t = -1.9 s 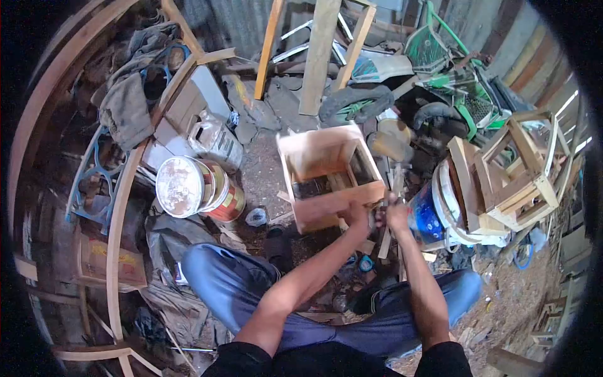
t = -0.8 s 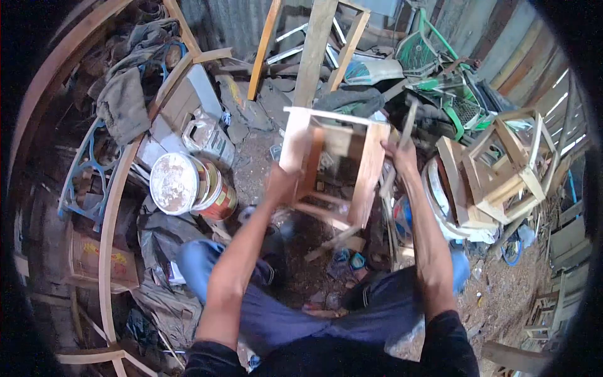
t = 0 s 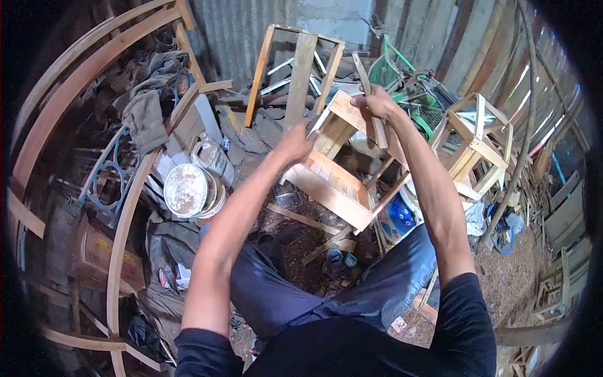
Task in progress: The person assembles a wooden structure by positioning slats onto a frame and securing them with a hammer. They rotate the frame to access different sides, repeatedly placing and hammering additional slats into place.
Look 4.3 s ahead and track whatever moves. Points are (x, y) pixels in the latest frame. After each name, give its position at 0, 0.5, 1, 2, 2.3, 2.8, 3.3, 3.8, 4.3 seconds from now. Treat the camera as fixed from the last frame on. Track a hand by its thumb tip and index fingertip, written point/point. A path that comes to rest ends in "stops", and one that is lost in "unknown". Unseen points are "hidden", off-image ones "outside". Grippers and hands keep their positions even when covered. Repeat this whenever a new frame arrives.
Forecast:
wooden box frame: (347, 162) (344, 171) (318, 175) (333, 173) (336, 167) (322, 163) (301, 162) (309, 160) (303, 155)
wooden-handled hammer: (369, 97) (357, 109) (313, 131) (361, 173) (374, 166) (369, 148) (342, 147) (339, 216) (332, 206)
left hand: (317, 132)/(309, 123) (323, 133)/(318, 132) (287, 164)/(280, 168) (329, 167)/(330, 171) (312, 127)/(299, 128) (290, 128)/(286, 132) (287, 189)/(283, 197) (298, 175)/(277, 166) (296, 164)/(283, 151)
right hand: (353, 101)/(360, 92) (344, 113)/(346, 105) (314, 148)/(319, 140) (344, 181)/(355, 181) (357, 176)/(367, 175) (356, 156)/(360, 161) (332, 148)/(338, 147) (340, 226)/(342, 226) (331, 219)/(336, 217)

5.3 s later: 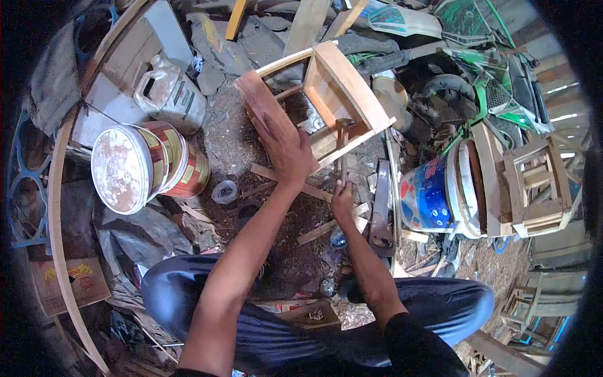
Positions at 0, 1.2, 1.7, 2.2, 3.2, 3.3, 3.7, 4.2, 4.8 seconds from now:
wooden-handled hammer: (344, 158) (340, 151) (343, 146) (339, 152) (341, 164) (341, 160) (337, 160) (338, 152) (341, 149)
right hand: (340, 180)/(343, 182) (338, 177)/(343, 178) (337, 171)/(343, 172) (339, 176)/(345, 175) (334, 191)/(336, 193) (334, 187)/(336, 191) (325, 186)/(330, 188) (333, 181)/(340, 180) (341, 176)/(346, 179)

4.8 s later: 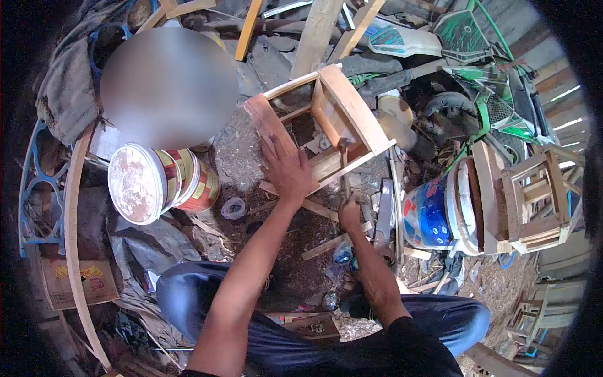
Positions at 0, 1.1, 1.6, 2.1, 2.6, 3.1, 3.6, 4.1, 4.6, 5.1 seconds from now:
wooden box frame: (318, 128) (337, 169) (334, 162) (331, 139) (336, 134) (331, 138) (329, 142) stops
wooden-handled hammer: (345, 170) (409, 125) (353, 163) (376, 104) (392, 109) (365, 108) (339, 114) (336, 115) (323, 121) (298, 126)
left hand: (304, 151)/(273, 137) (345, 159)/(360, 119) (248, 186)/(244, 174) (307, 195)/(318, 180) (312, 187)/(321, 175) (316, 206)/(324, 189) (321, 204)/(325, 191) (320, 208)/(328, 187) (318, 204)/(322, 186) (291, 206)/(297, 195)
right hand: (345, 196)/(349, 198) (379, 167)/(385, 163) (302, 205)/(317, 190) (347, 160)/(360, 154) (361, 159)/(373, 153) (347, 168)/(355, 157) (333, 173)/(342, 154) (332, 178)/(342, 162) (322, 183)/(330, 163) (307, 182)/(318, 161)

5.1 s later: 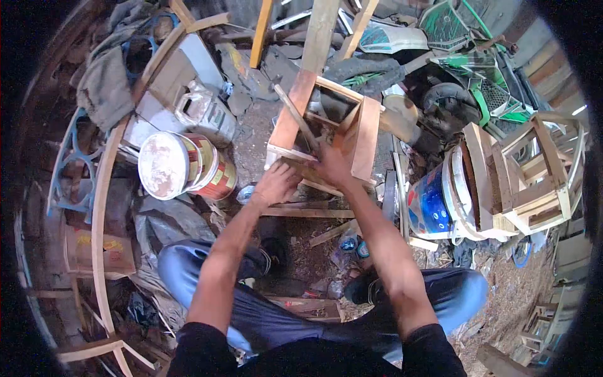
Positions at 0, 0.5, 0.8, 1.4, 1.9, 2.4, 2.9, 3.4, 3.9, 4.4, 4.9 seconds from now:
wooden box frame: (325, 132) (346, 135) (350, 138) (339, 134) (343, 134) (343, 133) (344, 135) (343, 133) (347, 134) stops
wooden-handled hammer: (297, 117) (406, 160) (356, 214) (348, 185) (355, 186) (352, 185) (352, 184) (353, 185) (346, 188) stops
left hand: (294, 186)/(299, 176) (334, 160)/(339, 141) (339, 161)/(343, 143) (337, 161)/(339, 141) (343, 161)/(346, 142) stops
right hand: (306, 164)/(315, 146) (389, 199)/(395, 197) (357, 244)/(363, 241) (332, 211)/(335, 213) (342, 206)/(339, 210) (344, 212)/(346, 214) (339, 212)/(341, 215) (337, 206)/(342, 207) (334, 212)/(341, 211) (333, 208)/(334, 212) (331, 216)/(332, 217)

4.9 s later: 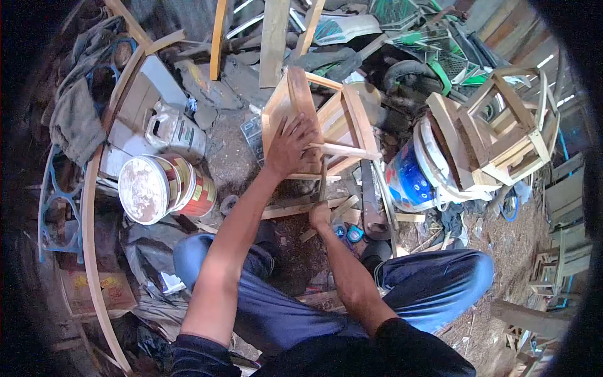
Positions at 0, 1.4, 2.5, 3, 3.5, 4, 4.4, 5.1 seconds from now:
wooden box frame: (318, 124) (284, 139) (305, 147) (294, 137) (287, 122) (287, 144) stops
wooden-handled hammer: (323, 177) (364, 129) (373, 132) (366, 112) (358, 106) (346, 125) (376, 151) (365, 189)
left hand: (314, 151)/(314, 133) (282, 106)/(285, 96) (287, 134)/(296, 119) (273, 155)/(247, 152) (263, 139)/(252, 147) (262, 164)/(238, 157) (374, 140)/(371, 140) (335, 217)/(334, 212)
right hand: (315, 209)/(316, 210) (350, 175)/(354, 157) (363, 136)/(361, 140) (344, 141)/(351, 137) (344, 133)/(348, 131) (343, 158)/(352, 153) (382, 178)/(384, 172) (372, 205)/(375, 195)

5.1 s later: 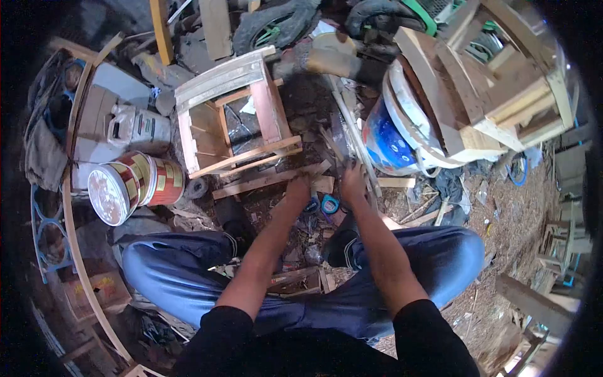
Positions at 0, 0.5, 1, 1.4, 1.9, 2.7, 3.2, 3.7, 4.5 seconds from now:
wooden-handled hammer: (334, 153) (323, 164) stops
thin wooden slat: (303, 183) (317, 187) (226, 110) (228, 98) (224, 100) (224, 104) (224, 100) (222, 101) (227, 123)
left hand: (306, 187)/(306, 180) (300, 192)/(305, 183) (174, 129)/(177, 125) (184, 123)/(184, 127) (180, 119)/(180, 123) (179, 123)/(176, 120) (179, 121)/(179, 119) (178, 121)/(178, 118) (181, 138)/(182, 139)
right hand: (346, 171)/(350, 158) (334, 196)/(341, 193) (291, 95)/(289, 91) (279, 78)/(279, 73) (281, 79)/(281, 76) (285, 81)/(284, 81) (277, 83)/(281, 77) (278, 86)/(282, 79) (282, 110)/(284, 104)

